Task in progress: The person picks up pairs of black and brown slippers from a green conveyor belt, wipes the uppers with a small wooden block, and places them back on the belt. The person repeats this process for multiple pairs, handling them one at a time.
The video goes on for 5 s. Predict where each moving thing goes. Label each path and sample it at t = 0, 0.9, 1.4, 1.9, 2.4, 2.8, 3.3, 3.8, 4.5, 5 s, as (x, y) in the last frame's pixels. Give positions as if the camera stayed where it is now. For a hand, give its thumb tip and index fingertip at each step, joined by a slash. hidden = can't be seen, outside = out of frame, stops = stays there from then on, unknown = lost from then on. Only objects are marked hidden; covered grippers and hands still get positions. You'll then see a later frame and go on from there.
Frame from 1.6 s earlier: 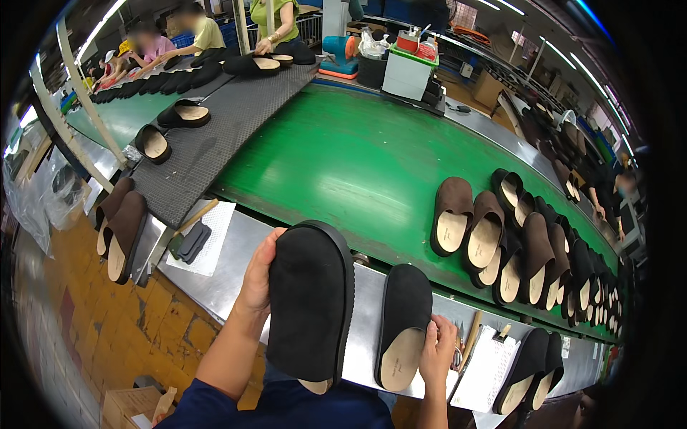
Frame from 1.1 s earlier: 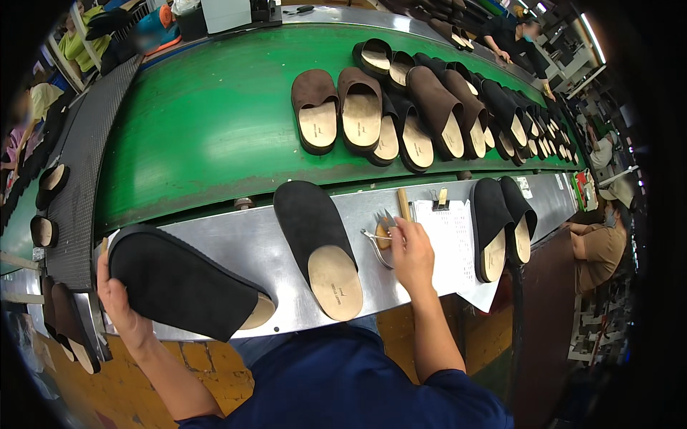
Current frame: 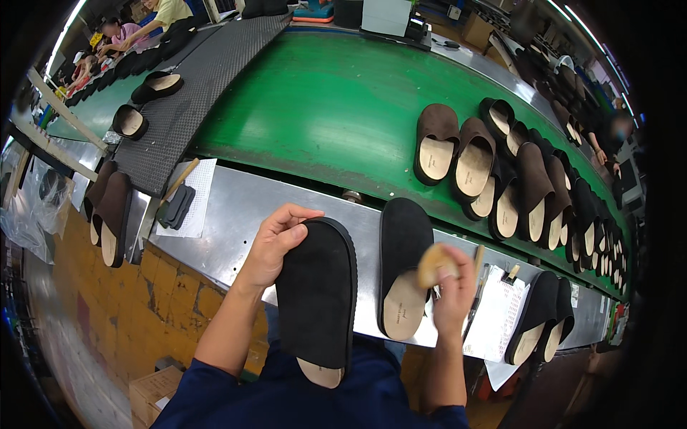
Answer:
black slipper: (317, 300) (333, 316) (333, 296) (336, 257) (310, 234) (301, 211) (208, 39) stops
black slipper: (406, 268) (406, 268) (406, 268) (411, 269) (367, 256) (361, 226) (234, 26) stops
small tan block: (435, 266) (389, 286) (457, 296) (469, 289) stops
brown slipper: (436, 143) (436, 143) (436, 143) (436, 143) (436, 143) (436, 143) (436, 143) (411, 121) (340, 243) (356, 231)
brown slipper: (473, 159) (473, 159) (473, 159) (473, 159) (473, 159) (473, 159) (473, 159) (446, 150) (394, 262) (420, 246)
left hand: (304, 228)/(319, 214) (339, 251)/(352, 233) (341, 242)/(346, 212) (291, 193)/(294, 185) (356, 275)/(334, 262) (314, 227)/(311, 216) outside (431, 136)/(424, 134) (327, 270)/(308, 237) (320, 232)/(334, 223)
right hand: (439, 271)/(444, 249) (381, 272)/(383, 263) (458, 294)/(469, 285) (427, 295)/(440, 276) (401, 281)/(402, 268) (422, 279)/(429, 271) (408, 281)/(411, 275) (410, 277)/(413, 271) (399, 288)/(424, 267) (451, 251)/(426, 239)

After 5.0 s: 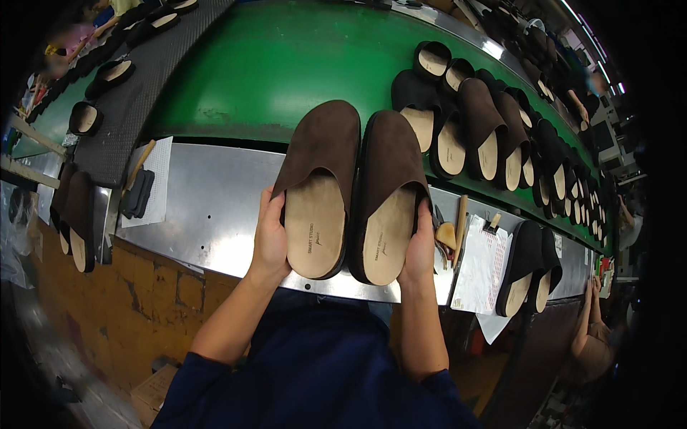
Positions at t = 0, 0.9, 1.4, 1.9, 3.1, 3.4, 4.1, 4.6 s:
brown slipper: (318, 188) (304, 188) (319, 187) (296, 231) (317, 181) (325, 182) (326, 179) (240, 177)
brown slipper: (389, 197) (377, 198) (392, 196) (376, 225) (401, 175) (401, 176) (399, 183) (362, 221)
left hand: (280, 194)/(293, 183) (269, 176)/(297, 167) (275, 176)/(298, 154) (264, 196)/(304, 187) (280, 230)/(281, 191) (309, 238)/(281, 191) (312, 205)/(309, 129) (175, 141)/(172, 101)
right hand: (423, 199)/(395, 189) (417, 188)/(395, 175) (431, 196)/(402, 181) (388, 232)/(368, 216) (439, 216)/(422, 203) (438, 214)/(420, 203) (434, 219)/(420, 203) (474, 246)/(478, 241)

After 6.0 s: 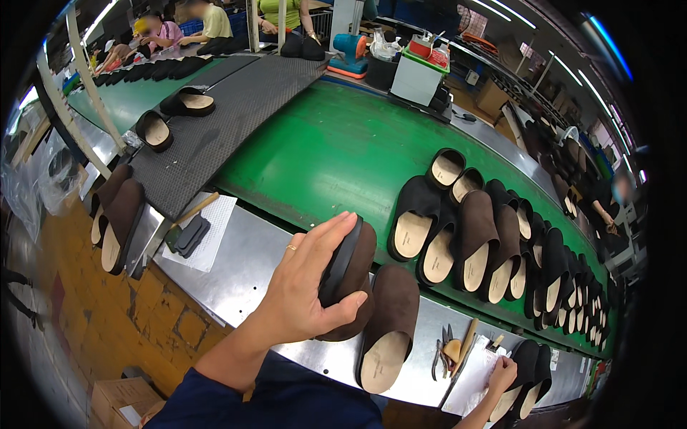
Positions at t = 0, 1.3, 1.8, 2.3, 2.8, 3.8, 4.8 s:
brown slipper: (349, 277) (334, 273) (332, 270) (333, 260) (305, 260) (471, 336) (542, 417)
brown slipper: (389, 327) (389, 327) (389, 327) (389, 327) (386, 310) (510, 348) outside
brown slipper: (476, 239) (476, 239) (476, 239) (476, 239) (476, 239) (476, 239) (443, 214)
brown slipper: (502, 252) (502, 252) (502, 252) (502, 252) (502, 252) (502, 252) (476, 222)
left hand: (360, 299)/(350, 217) (297, 233)/(283, 172) (320, 261)/(292, 186) (358, 304)/(331, 218) (279, 271)/(301, 255) (360, 289)/(372, 285) (293, 287)/(299, 291)
right hand: (502, 359)/(504, 358) (491, 363)/(494, 360) (492, 336)/(492, 338) (338, 294)/(347, 285) (367, 328)/(378, 329) (481, 373)/(481, 383) (455, 225)/(462, 236)

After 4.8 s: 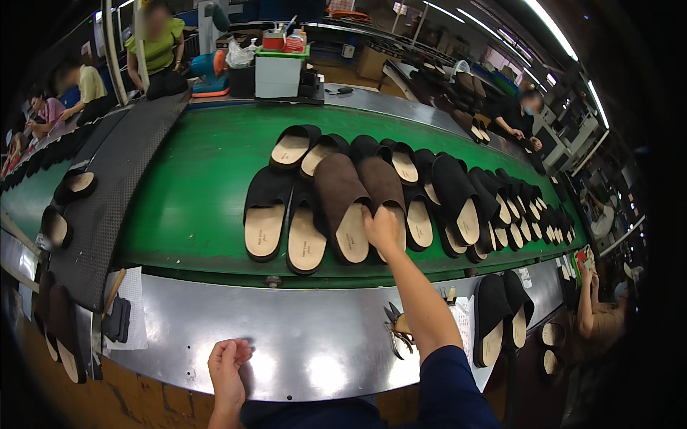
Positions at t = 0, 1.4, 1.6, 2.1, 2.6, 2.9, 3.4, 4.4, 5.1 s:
brown slipper: (343, 206) (277, 333) (283, 332) (284, 333) (265, 320) (271, 329) (273, 336) (262, 341) (293, 382)
brown slipper: (383, 198) (346, 323) (350, 320) (355, 319) (343, 319) (336, 319) (348, 313) (359, 310) (350, 378)
left hand: (231, 342)/(239, 343) (257, 345)/(282, 329) (261, 346)/(284, 327) (258, 350)/(284, 329) (209, 328)/(249, 308) (225, 319)/(248, 299) (234, 328)/(246, 299) (211, 362)/(227, 335) (307, 382)/(298, 357)
right hand: (364, 208)/(377, 214) (374, 319)/(355, 306) (379, 314)/(358, 300) (390, 313)/(363, 303) (395, 301)/(356, 291) (372, 298)/(345, 293) (390, 307)/(357, 302) (408, 326)/(384, 317) (322, 367)/(319, 284)

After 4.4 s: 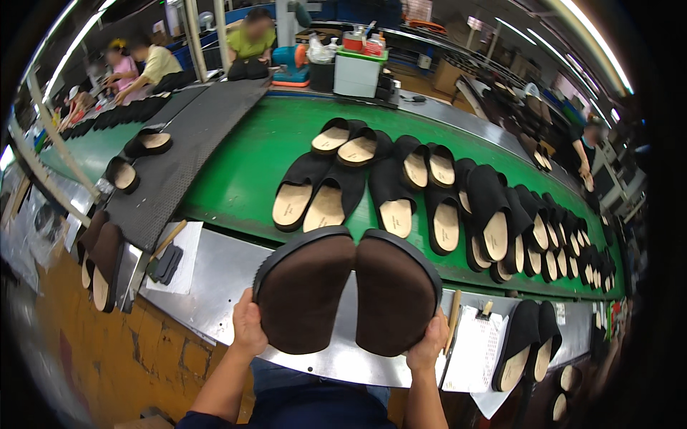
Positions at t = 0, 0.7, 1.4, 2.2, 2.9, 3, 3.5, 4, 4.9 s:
brown slipper: (304, 290) (311, 339) (318, 343) (328, 319) (185, 116) (172, 93) (189, 101) stops
brown slipper: (396, 293) (370, 358) (370, 358) (375, 308) (220, 94) (202, 75) (209, 88) stops
black slipper: (299, 191) (299, 191) (299, 191) (299, 191) (299, 191) (299, 191) (284, 185) (289, 262) (312, 305)
black slipper: (334, 198) (334, 198) (334, 198) (334, 198) (334, 198) (334, 198) (308, 192) (325, 291) (354, 327)
left hand: (250, 302)/(271, 286) (329, 350)/(329, 324) (321, 333)/(331, 320) (278, 310)/(303, 304) (172, 134)/(186, 118) (180, 111)/(196, 104) (307, 197)/(294, 193) (299, 292)/(294, 292) (196, 315)/(208, 314)
right hand: (436, 316)/(417, 306) (348, 329)/(366, 252) (392, 292)/(390, 260) (394, 318)/(396, 295) (382, 317)/(389, 301) (379, 317)/(389, 301) (372, 315)/(381, 298) (390, 316)/(390, 301) (395, 317)/(393, 304)

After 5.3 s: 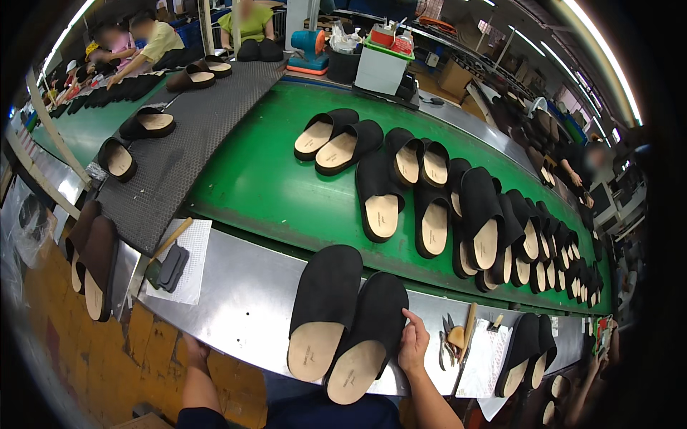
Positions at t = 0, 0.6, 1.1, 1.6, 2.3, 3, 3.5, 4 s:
black slipper: (324, 313) (318, 311) (326, 302) (343, 300) (333, 317) (350, 316) (335, 324) (317, 311)
black slipper: (368, 337) (365, 336) (400, 318) (414, 316) (396, 328) (405, 328) (401, 335) (416, 322)
left hand: (186, 319)/(197, 314) (291, 341)/(273, 312) (308, 322)/(332, 317) (326, 330)/(334, 305) (307, 302)/(337, 300) (312, 302)/(341, 297) (308, 321)/(337, 314) (270, 312)/(306, 301)
right hand: (409, 325)/(404, 311) (372, 370)/(394, 351) (418, 329)/(388, 320) (440, 330)/(405, 317) (429, 321)/(401, 313) (440, 323)/(408, 314) (408, 340)/(390, 332) (446, 332)/(420, 322)

